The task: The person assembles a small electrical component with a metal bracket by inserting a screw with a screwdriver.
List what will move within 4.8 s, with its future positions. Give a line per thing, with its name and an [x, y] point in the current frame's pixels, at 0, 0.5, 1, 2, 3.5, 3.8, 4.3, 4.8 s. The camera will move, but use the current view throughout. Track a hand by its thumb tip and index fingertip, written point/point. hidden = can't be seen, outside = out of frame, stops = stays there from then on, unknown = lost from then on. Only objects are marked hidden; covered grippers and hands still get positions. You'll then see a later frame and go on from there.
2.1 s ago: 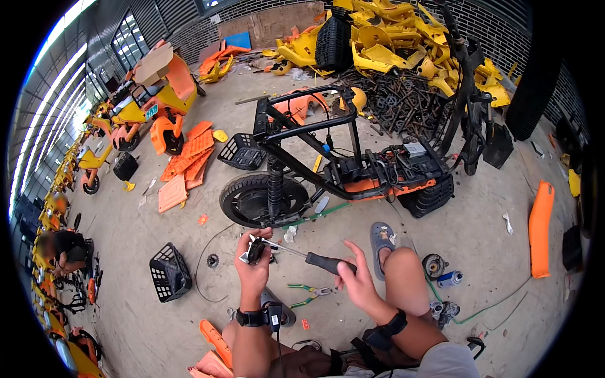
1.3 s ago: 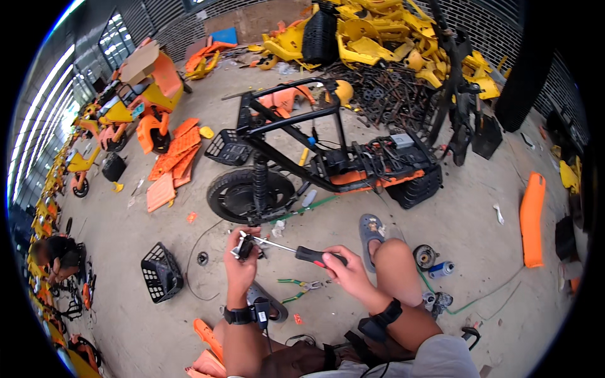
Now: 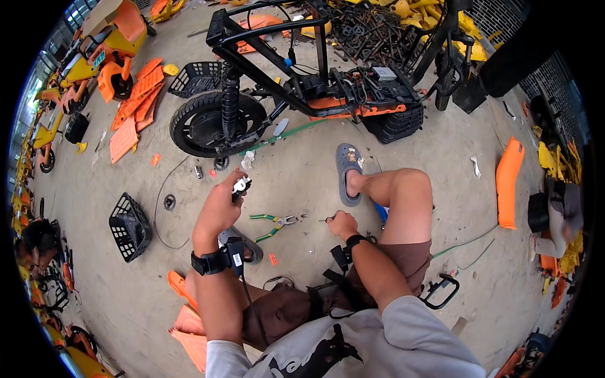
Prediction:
black oval electrical component with metal bracket: [240, 188] [245, 186] [245, 186] [201, 176] [243, 173] stops
screwdriver with black and red handle: [328, 220] [319, 217] [317, 220] [289, 180] [291, 185] stops
left hand: [240, 199]/[245, 177] [245, 198]/[249, 178] [244, 198]/[248, 179] [200, 165]/[187, 158] [212, 150]/[237, 136] [211, 150]/[238, 137] [212, 150]/[238, 137] [232, 154]/[239, 144]
right hand: [329, 219]/[336, 219] [322, 220]/[328, 221] [319, 222]/[325, 222] [312, 181]/[310, 191] [324, 187]/[307, 191] [323, 189]/[307, 192] stops

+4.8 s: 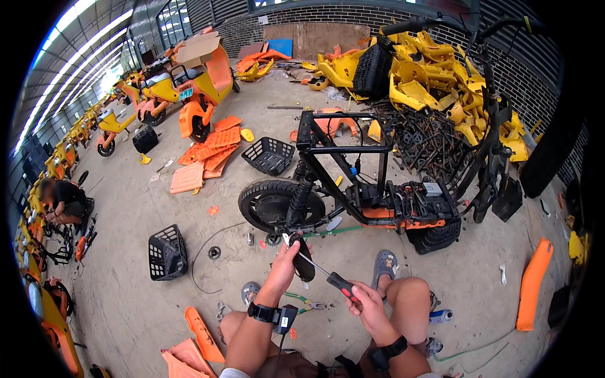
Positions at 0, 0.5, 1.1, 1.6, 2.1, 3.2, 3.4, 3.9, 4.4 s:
black oval electrical component with metal bracket: [302, 259] [304, 258] [298, 259] [299, 259] [292, 258] [277, 249] [276, 251] [271, 263] [277, 263]
screwdriver with black and red handle: [333, 279] [351, 268] [339, 277] [337, 280] [340, 277] [366, 277] [362, 274] [354, 303] [350, 301]
left hand: [295, 242]/[302, 234] [293, 238]/[304, 235] [281, 237]/[294, 227] [276, 234]/[297, 227] [267, 239]/[294, 234] [255, 236]/[273, 234] [254, 237]/[271, 234] [247, 246]/[263, 242] [254, 246]/[271, 242]
right hand: [355, 288]/[344, 284] [374, 279]/[364, 275] [359, 290]/[352, 283] [356, 292]/[350, 284] [360, 290]/[351, 282] [358, 293]/[351, 284] [353, 283]/[352, 282] [345, 307]/[350, 311] [343, 305]/[349, 307]

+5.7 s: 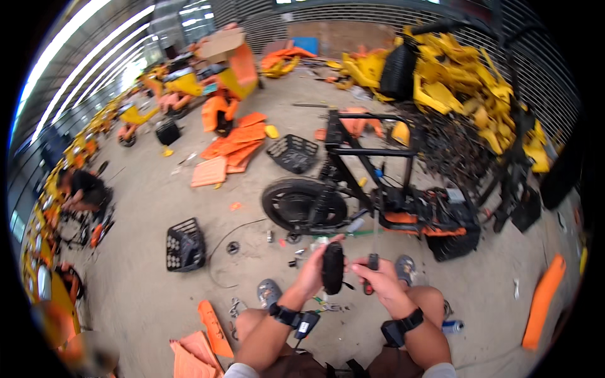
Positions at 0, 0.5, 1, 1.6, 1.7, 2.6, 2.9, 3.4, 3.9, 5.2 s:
black oval electrical component with metal bracket: [333, 267] [340, 275] [338, 278] [341, 280] [341, 280] [340, 279] [341, 278] [339, 281] stops
screwdriver with black and red handle: [373, 257] [372, 257] [369, 258] [368, 263] [367, 265] [364, 268] [367, 266] [365, 266] [370, 265] [363, 265]
left hand: [323, 245]/[341, 239] [337, 251]/[347, 245] [336, 253]/[345, 248] [340, 257]/[345, 250] [340, 256]/[344, 249] [338, 255]/[341, 246] [341, 259]/[344, 248] [340, 259]/[346, 255] [342, 259]/[350, 256] [340, 258]/[353, 267]

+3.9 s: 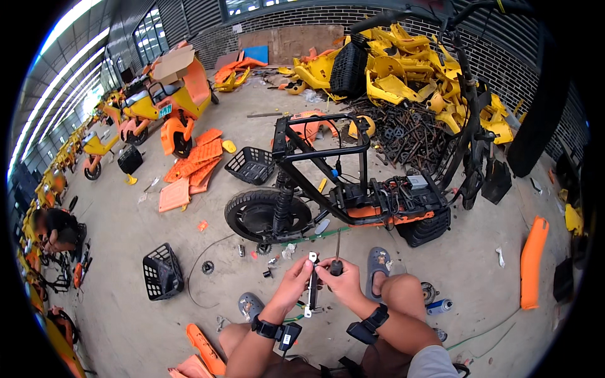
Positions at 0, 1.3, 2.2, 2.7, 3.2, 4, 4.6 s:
black oval electrical component with metal bracket: [312, 285] [309, 287] [306, 285] [306, 286] [290, 272] stops
screwdriver with black and red handle: [337, 264] [329, 265] [333, 263] [333, 262] [343, 256] [338, 272] [331, 276]
left hand: [309, 262]/[317, 257] [306, 261]/[322, 268] [306, 263]/[319, 266] [303, 263]/[319, 261] [279, 251]/[301, 244] [273, 250]/[296, 246] [277, 252]/[295, 246]
right hand: [317, 269]/[319, 267] [317, 278]/[316, 274] [315, 275]/[321, 275] [313, 274]/[318, 271] [340, 257]/[335, 252] [347, 289]/[346, 272] [344, 291]/[348, 279]

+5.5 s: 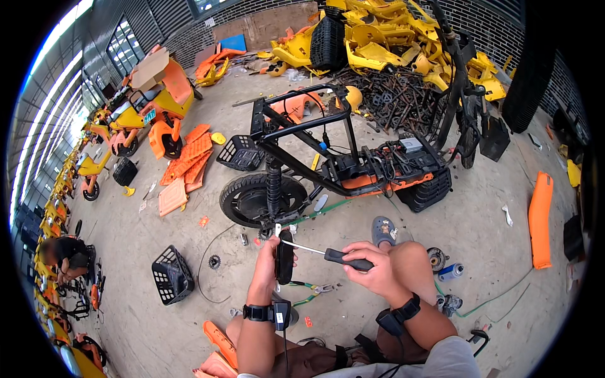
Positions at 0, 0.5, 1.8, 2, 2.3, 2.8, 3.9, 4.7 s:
screwdriver with black and red handle: [330, 255] [337, 252] [338, 245] [339, 244] [337, 246] stops
right hand: [346, 269]/[347, 259] [360, 252]/[358, 243] [367, 245]/[370, 226] [368, 241]/[373, 222] [366, 246]/[371, 224] [364, 249]/[366, 231] stops

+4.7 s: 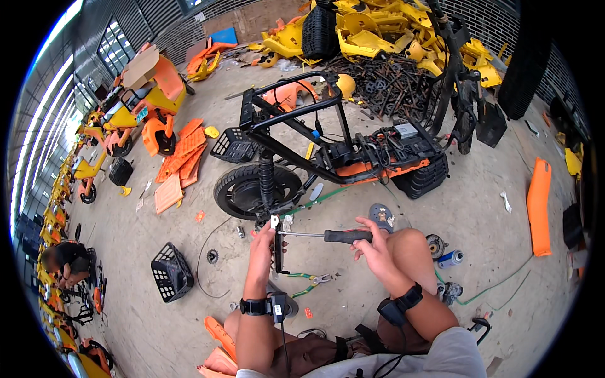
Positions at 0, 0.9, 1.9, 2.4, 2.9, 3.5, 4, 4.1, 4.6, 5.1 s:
left hand: [268, 231]/[275, 218] [267, 231]/[273, 219] [270, 231]/[277, 218] [268, 230]/[275, 217] [270, 233]/[278, 219] [271, 228]/[279, 220] [274, 226]/[283, 218] [274, 226]/[282, 216] [277, 227]/[283, 219] [280, 229]/[287, 219]
right hand: [355, 237]/[358, 218] [354, 236]/[356, 220] [353, 236]/[355, 222] [351, 244]/[354, 223] [353, 239]/[352, 234] [344, 252]/[348, 237] [349, 247]/[349, 240] [351, 243]/[350, 240] [347, 251]/[352, 240] [348, 250]/[350, 242]

